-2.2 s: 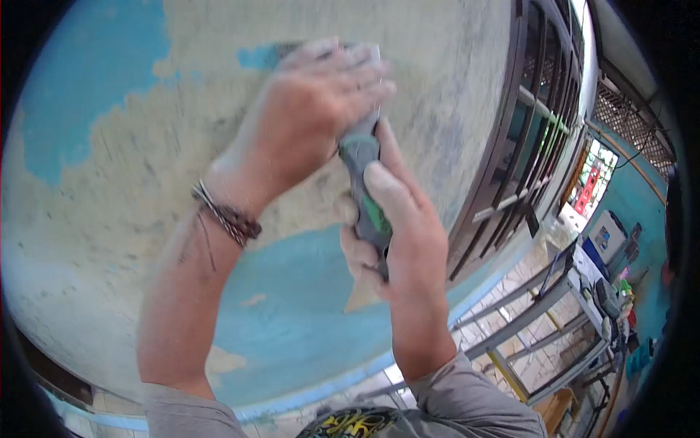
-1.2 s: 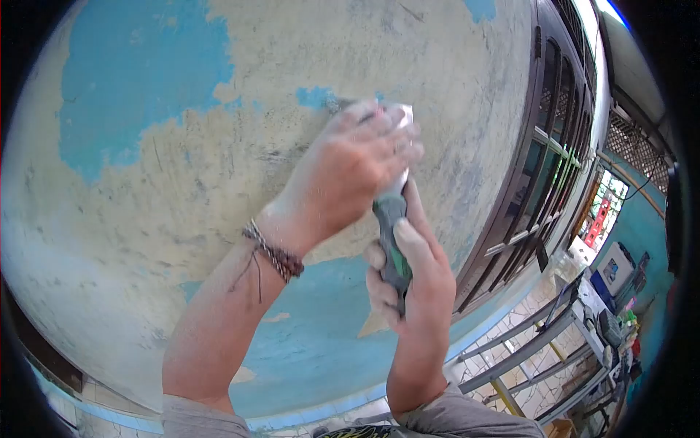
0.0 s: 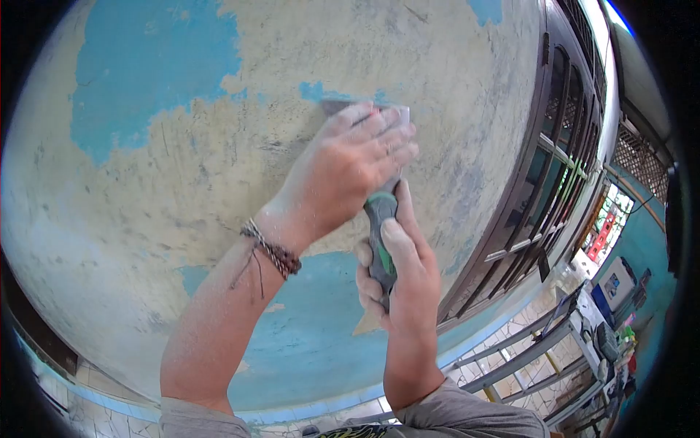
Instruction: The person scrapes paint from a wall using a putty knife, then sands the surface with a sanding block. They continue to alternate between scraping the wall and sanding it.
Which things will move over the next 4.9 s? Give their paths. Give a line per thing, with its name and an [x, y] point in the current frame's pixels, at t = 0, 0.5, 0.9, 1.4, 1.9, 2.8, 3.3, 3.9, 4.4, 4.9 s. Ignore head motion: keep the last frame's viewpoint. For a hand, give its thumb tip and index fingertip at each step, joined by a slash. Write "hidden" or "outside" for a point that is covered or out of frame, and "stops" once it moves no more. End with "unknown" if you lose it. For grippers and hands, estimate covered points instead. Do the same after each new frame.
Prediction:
putty knife with grey-green handle: [381, 204] [374, 200] [371, 186] [364, 200] [365, 195] [361, 209] [365, 183] [315, 213] [303, 188] [443, 313]
left hand: [385, 165]/[413, 146] [379, 164]/[408, 144] [378, 148]/[407, 128] [370, 159]/[400, 137] [369, 154]/[399, 133] [365, 167]/[399, 146] [363, 141]/[398, 120] [320, 168]/[352, 142] [302, 147]/[339, 113] [346, 122]/[289, 50]
right hand: [388, 219]/[391, 187] [382, 218]/[383, 184] [383, 211]/[381, 177] [375, 219]/[374, 184] [377, 214]/[377, 179] [374, 229]/[375, 189] [377, 206]/[381, 167] [324, 234]/[335, 189] [308, 214]/[321, 169] [445, 337]/[457, 309]

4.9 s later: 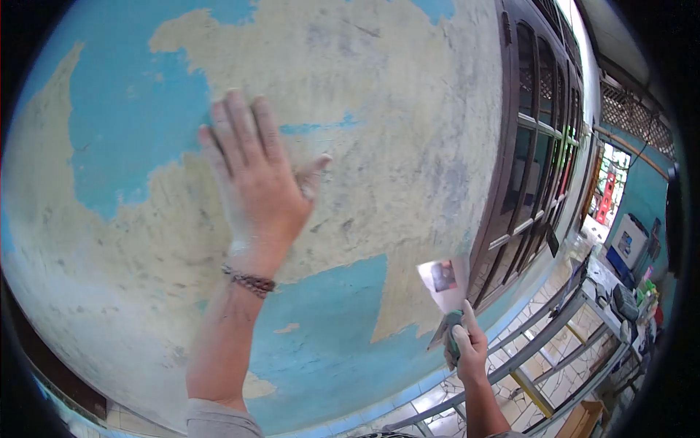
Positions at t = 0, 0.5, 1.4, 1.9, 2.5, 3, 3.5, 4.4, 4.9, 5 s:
putty knife with grey-green handle: [451, 307] [474, 325] [361, 213] [361, 211] [363, 212] [370, 224] [377, 210] [388, 208] stops
left hand: [321, 150]/[257, 96] [352, 204]/[331, 150] [358, 187]/[382, 160] [358, 184]/[378, 161] [361, 185]/[380, 163] [368, 196]/[385, 177] [374, 180]/[384, 167] [387, 178]/[394, 167] stops
right hand: [456, 330]/[464, 301] [480, 343]/[482, 320] [369, 235]/[365, 194] [367, 230]/[369, 191] [372, 230]/[368, 192] [379, 241]/[374, 204] [385, 224]/[381, 190] [398, 222]/[390, 190] stops

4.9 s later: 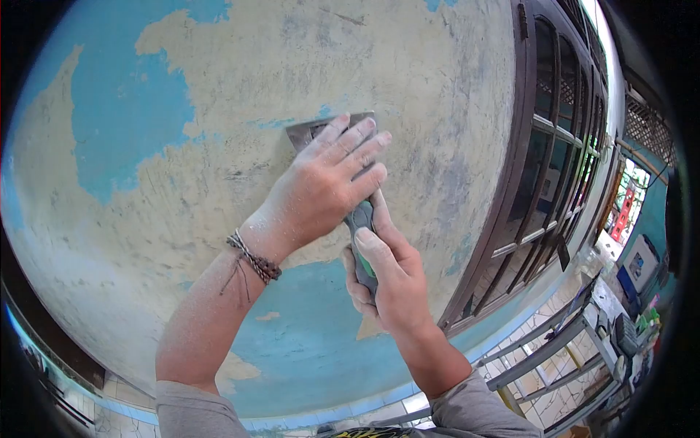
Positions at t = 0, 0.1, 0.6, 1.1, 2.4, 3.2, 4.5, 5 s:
putty knife with grey-green handle: [360, 215] [360, 212] [372, 203] [391, 250] [500, 348] [635, 319] [628, 328] hidden
wooden sanding block wrapped in grey sandpaper: hidden hidden hidden hidden [605, 323] [605, 323] [562, 327] [455, 335]
left hand: [361, 183]/[369, 172] [362, 182]/[370, 171] [374, 169]/[380, 161] [388, 230]/[410, 216] [381, 362]/[385, 350] [545, 357]/[545, 346] [555, 341]/[562, 326] [438, 369]/[446, 347]
right hand: [363, 234]/[366, 193] [365, 231]/[367, 191] [377, 219]/[377, 183] [398, 268]/[399, 234] [503, 371]/[506, 354] [634, 326]/[636, 325] [561, 346]/[568, 326] [459, 351]/[454, 329]

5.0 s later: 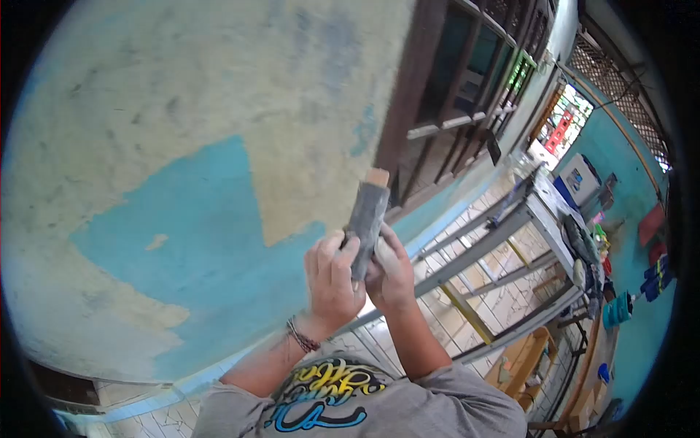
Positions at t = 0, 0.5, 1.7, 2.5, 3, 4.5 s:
wooden sanding block wrapped in grey sandpaper: [367, 223] [240, 221] [301, 246] [302, 266] [285, 273] [283, 262]
left hand: [354, 269]/[354, 238] [220, 298]/[196, 248] [294, 243]/[301, 240] [313, 271]/[310, 267] [283, 286]/[288, 275] [249, 260]/[268, 246]
right hand: [375, 243]/[365, 217] [234, 239]/[240, 209] [320, 302]/[330, 282] [310, 311]/[319, 295] [299, 322]/[285, 331] [283, 278]/[271, 276]

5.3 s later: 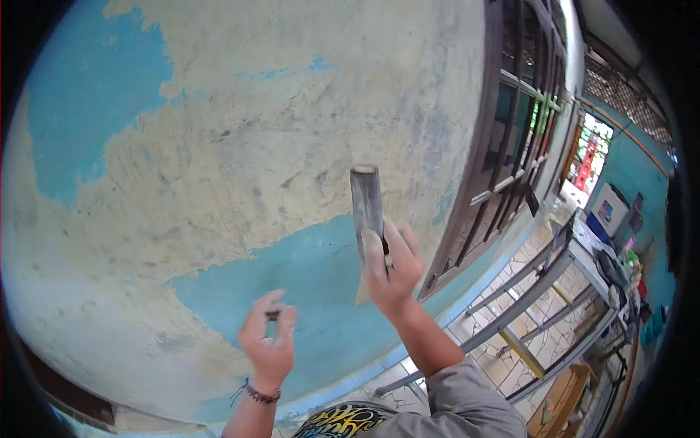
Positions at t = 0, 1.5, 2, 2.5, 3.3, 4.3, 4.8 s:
wooden sanding block wrapped in grey sandpaper: [367, 217] outside [394, 43] [367, 106] [344, 66] [330, 76] [329, 110]
left hand: [288, 309]/[277, 295] [234, 131]/[211, 69] [233, 139]/[209, 79] unknown
right hand: [372, 233]/[378, 215] [387, 23]/[395, 36] [389, 63]/[397, 67] [365, 116]/[375, 125] [342, 86]/[354, 99] [328, 103]/[341, 102] [329, 130]/[339, 142]

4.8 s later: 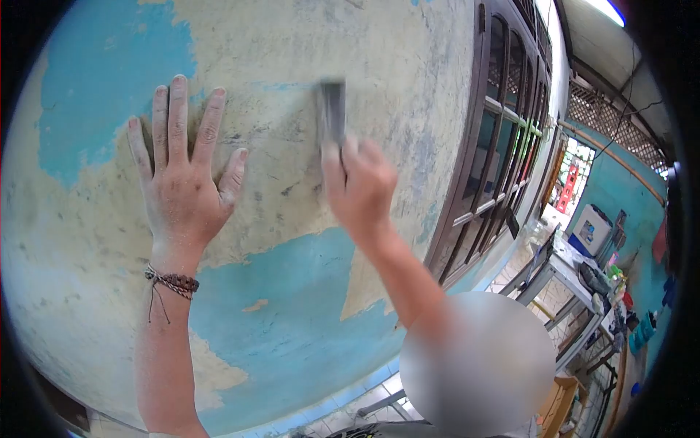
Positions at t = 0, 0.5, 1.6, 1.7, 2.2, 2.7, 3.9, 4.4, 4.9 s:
wooden sanding block wrapped in grey sandpaper: [332, 125] [339, 36] [324, 81] [331, 22] [327, 114] [300, 99] [263, 43] [277, 129] [292, 81]
right hand: [332, 143]/[339, 155] [335, 67]/[342, 75] [323, 104]/[332, 114] [326, 50]/[335, 65] [326, 135]/[339, 146] [296, 125]/[310, 141] [263, 77]/[267, 77] [274, 149]/[287, 157] [308, 113]/[313, 104]

